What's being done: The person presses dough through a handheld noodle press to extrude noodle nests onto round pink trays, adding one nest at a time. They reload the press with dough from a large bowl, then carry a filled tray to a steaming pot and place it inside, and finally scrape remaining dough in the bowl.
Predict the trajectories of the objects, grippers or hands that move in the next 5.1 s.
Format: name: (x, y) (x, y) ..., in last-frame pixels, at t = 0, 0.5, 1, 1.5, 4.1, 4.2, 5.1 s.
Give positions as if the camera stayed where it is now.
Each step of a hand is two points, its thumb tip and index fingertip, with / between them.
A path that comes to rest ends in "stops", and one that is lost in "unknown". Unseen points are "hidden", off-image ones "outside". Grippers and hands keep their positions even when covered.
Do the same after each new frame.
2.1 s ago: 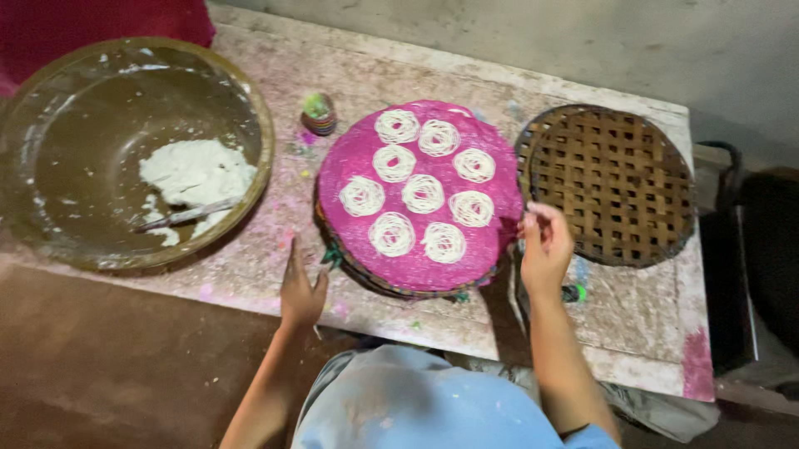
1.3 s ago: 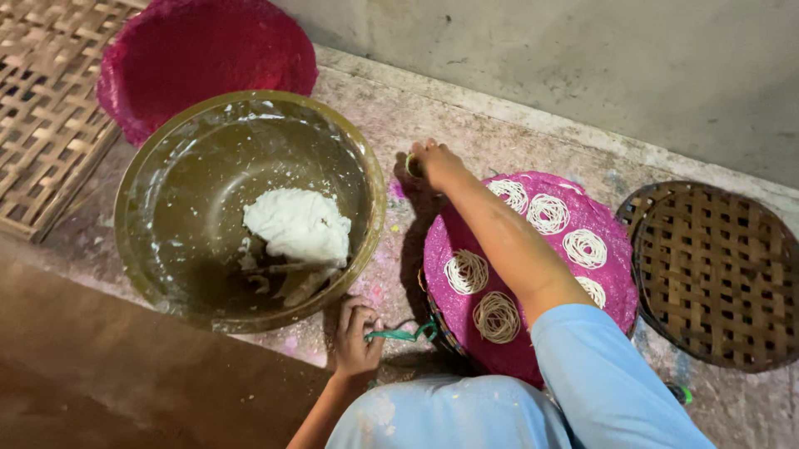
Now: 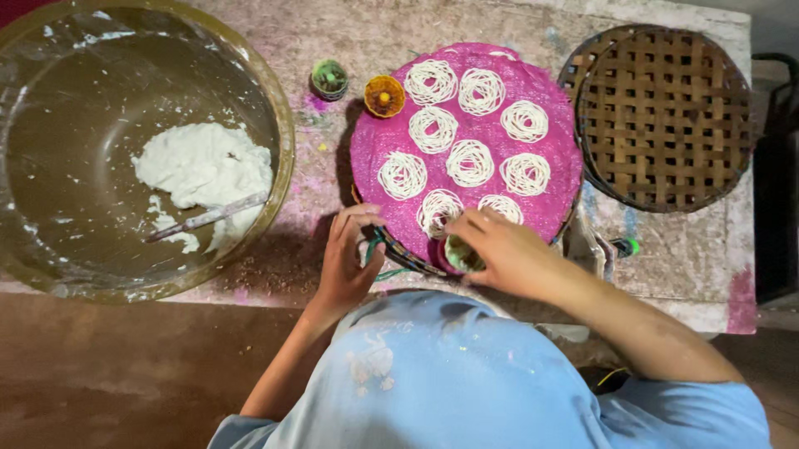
round woven bamboo tray: (665, 118) (665, 118) (663, 121) (751, 91) (474, 166) stops
small green cup: (463, 252) (580, 127) (572, 133) (572, 133) hidden hidden hidden
green string: (378, 256) (376, 253) (355, 266) stops
left hand: (380, 248)/(379, 224) (394, 258)/(387, 232) (352, 220)/(347, 203) (381, 196)/(377, 178) outside outside unknown
right hand: (465, 286)/(446, 229) (542, 143)/(591, 97) (677, 184)/(688, 199) (756, 185)/(765, 166) unknown

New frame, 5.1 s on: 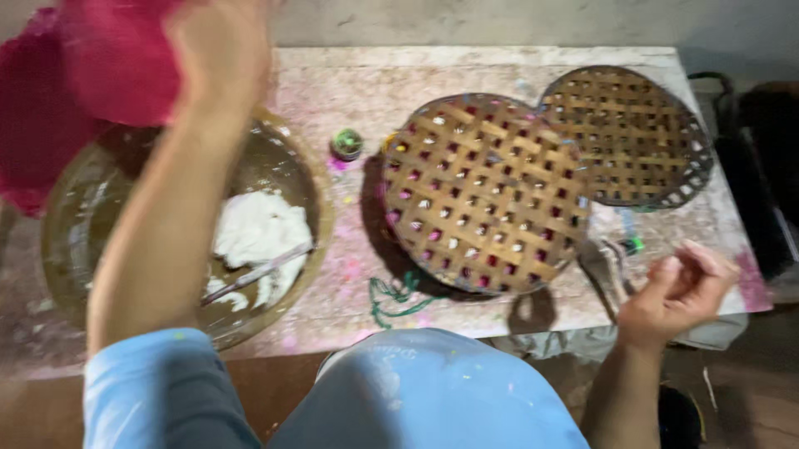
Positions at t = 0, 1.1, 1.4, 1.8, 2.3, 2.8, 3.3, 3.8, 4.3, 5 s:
wooden noodle press: (611, 266) (638, 248) (585, 211) (325, 354) (222, 277) (126, 239) (109, 262) (129, 235) (102, 231) (128, 233)
round pink mesh liner: hidden (473, 188) (483, 189) (495, 183) stops
flat wooden dough stick: (256, 274) (256, 274) (256, 274) (256, 274) (256, 279) (255, 283) (262, 237) (162, 220) (30, 192) (61, 190)
lump of white dough: (262, 234) (262, 234) (262, 234) (262, 234) (262, 234) (262, 234) (262, 234) (262, 234) (285, 249) (272, 271)
right hand: (675, 258)/(686, 251) (632, 298)/(656, 288) (606, 293)/(602, 285) (392, 328)/(382, 290) (318, 227)/(299, 217) (295, 261)/(288, 245) (290, 227)/(289, 223) (220, 223)/(210, 214) (212, 216)/(213, 219) (228, 222)/(243, 234)

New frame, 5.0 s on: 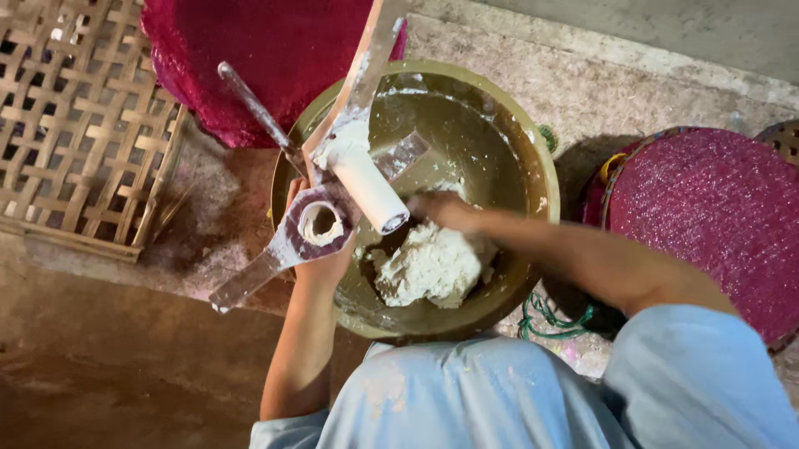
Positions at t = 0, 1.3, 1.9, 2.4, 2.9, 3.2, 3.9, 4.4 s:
wooden noodle press: (332, 193) (333, 182) (334, 180) (343, 175) (381, 215) (333, 205) (358, 205) (424, 217)
flat wooden dough stick: (277, 131) (274, 116) (279, 117) (348, 150) (452, 220) (426, 225) (472, 305) (516, 243)
left hand: (356, 211)/(339, 191) (358, 199)/(338, 178) (356, 201)/(341, 180) (367, 208)/(369, 192) (390, 255)/(394, 232) (356, 228)/(341, 211) (376, 221)/(359, 193) (439, 246)/(444, 210)
right hand: (408, 199)/(406, 209) (456, 209)/(453, 191) (399, 228)/(409, 200) (436, 222)/(423, 200) (461, 202)/(443, 199) (429, 237)/(432, 238) (497, 312)/(482, 306) (502, 263)/(485, 250)

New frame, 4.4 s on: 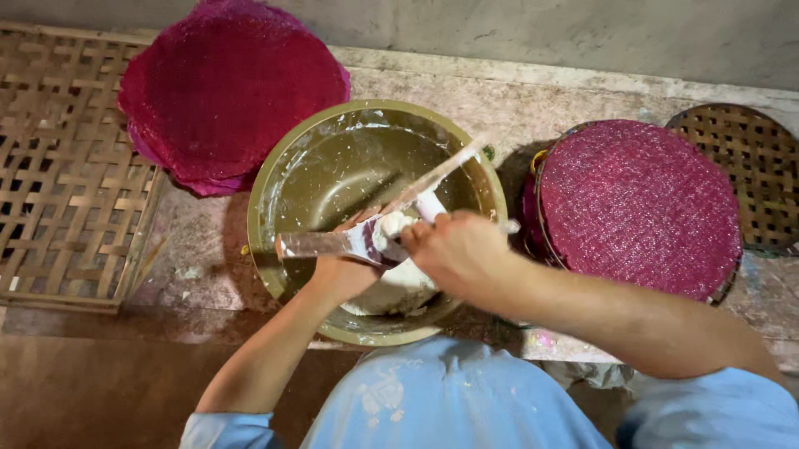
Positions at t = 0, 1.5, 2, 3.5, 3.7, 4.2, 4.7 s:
wooden noodle press: (378, 224) (374, 226) (357, 207) (465, 247) (531, 273) (689, 299) (712, 274)
flat wooden dough stick: (456, 229) (442, 243) (450, 227) hidden hidden (397, 277) (397, 277)
left hand: (396, 248)/(395, 216) (377, 238)/(382, 207) (365, 221)/(371, 188) (425, 313)/(447, 278) (508, 306)/(496, 264) (688, 325)/(702, 289) (631, 193)/(693, 148)
right hand: (447, 248)/(431, 240) (417, 255)/(415, 242) (432, 236)/(421, 222) (544, 210)/(514, 146) (643, 240)/(616, 183) (767, 348)/(781, 302) (780, 294)/(702, 313)

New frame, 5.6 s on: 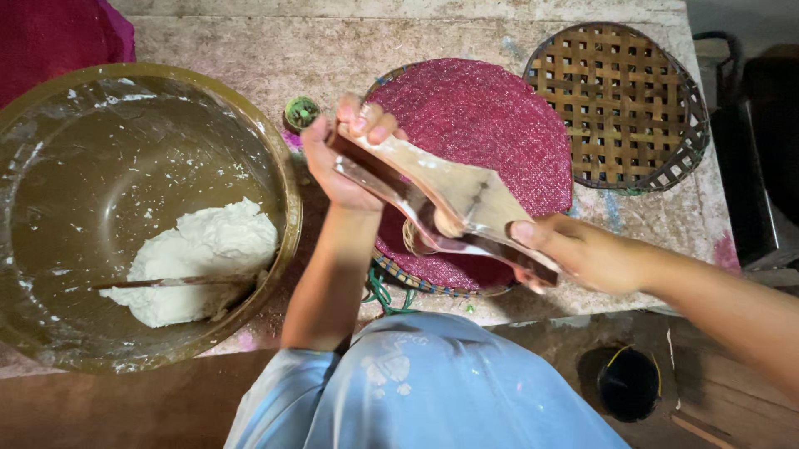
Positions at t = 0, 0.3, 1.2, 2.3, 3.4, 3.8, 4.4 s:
wooden noodle press: (452, 210) (465, 179) (447, 191) (415, 126) (424, 118) (414, 95) (421, 62)
left hand: (322, 117)/(346, 123) (335, 92)/(363, 90) (301, 138)/(371, 107) (285, 68)/(317, 66) (273, 23)/(331, 15) (272, 11)/(313, 34) outside/(320, 7)
right hand: (522, 223)/(522, 275) (537, 201)/(545, 245) (530, 207)/(503, 247) (472, 131)/(495, 172) (497, 116)/(489, 171) (462, 97)/(473, 135) (470, 70)/(485, 92)

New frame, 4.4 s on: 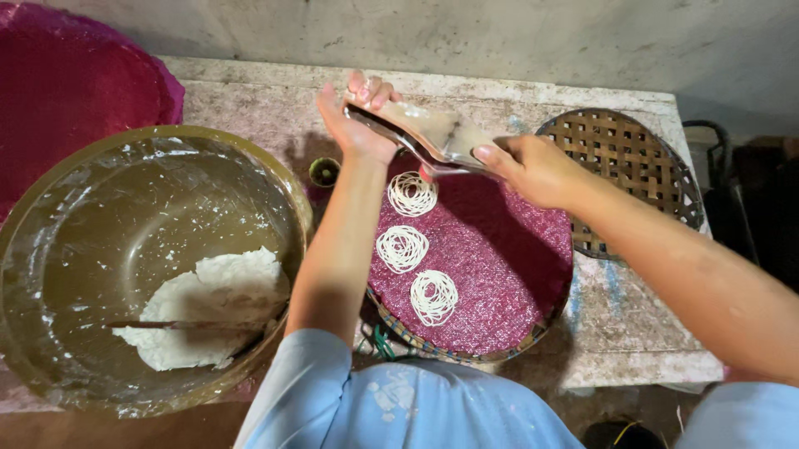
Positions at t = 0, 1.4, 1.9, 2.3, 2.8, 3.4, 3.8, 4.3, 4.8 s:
wooden noodle press: (437, 142) (485, 141) (497, 131) (504, 124) (548, 117) (257, 436) (69, 361) (61, 291) (33, 299)
flat wooden dough stick: (185, 326) (185, 326) (185, 326) (185, 326) (185, 326) (188, 323) (190, 322) (193, 321) (207, 315)
left hand: (325, 81)/(353, 93) (386, 64)/(410, 87) (400, 62)/(421, 79) (450, 98)/(482, 131) (456, 161)/(476, 113) (255, 429)/(304, 402) (46, 361)/(100, 345) (90, 324)/(95, 311) (82, 316)/(63, 296)
right hand: (480, 153)/(493, 170) (523, 152)/(533, 182) (538, 140)/(550, 167) (550, 141)/(549, 164) (574, 159)/(568, 171) outside/(344, 413) (225, 400)/(237, 367) (222, 320)/(221, 308) (228, 336)/(229, 323)

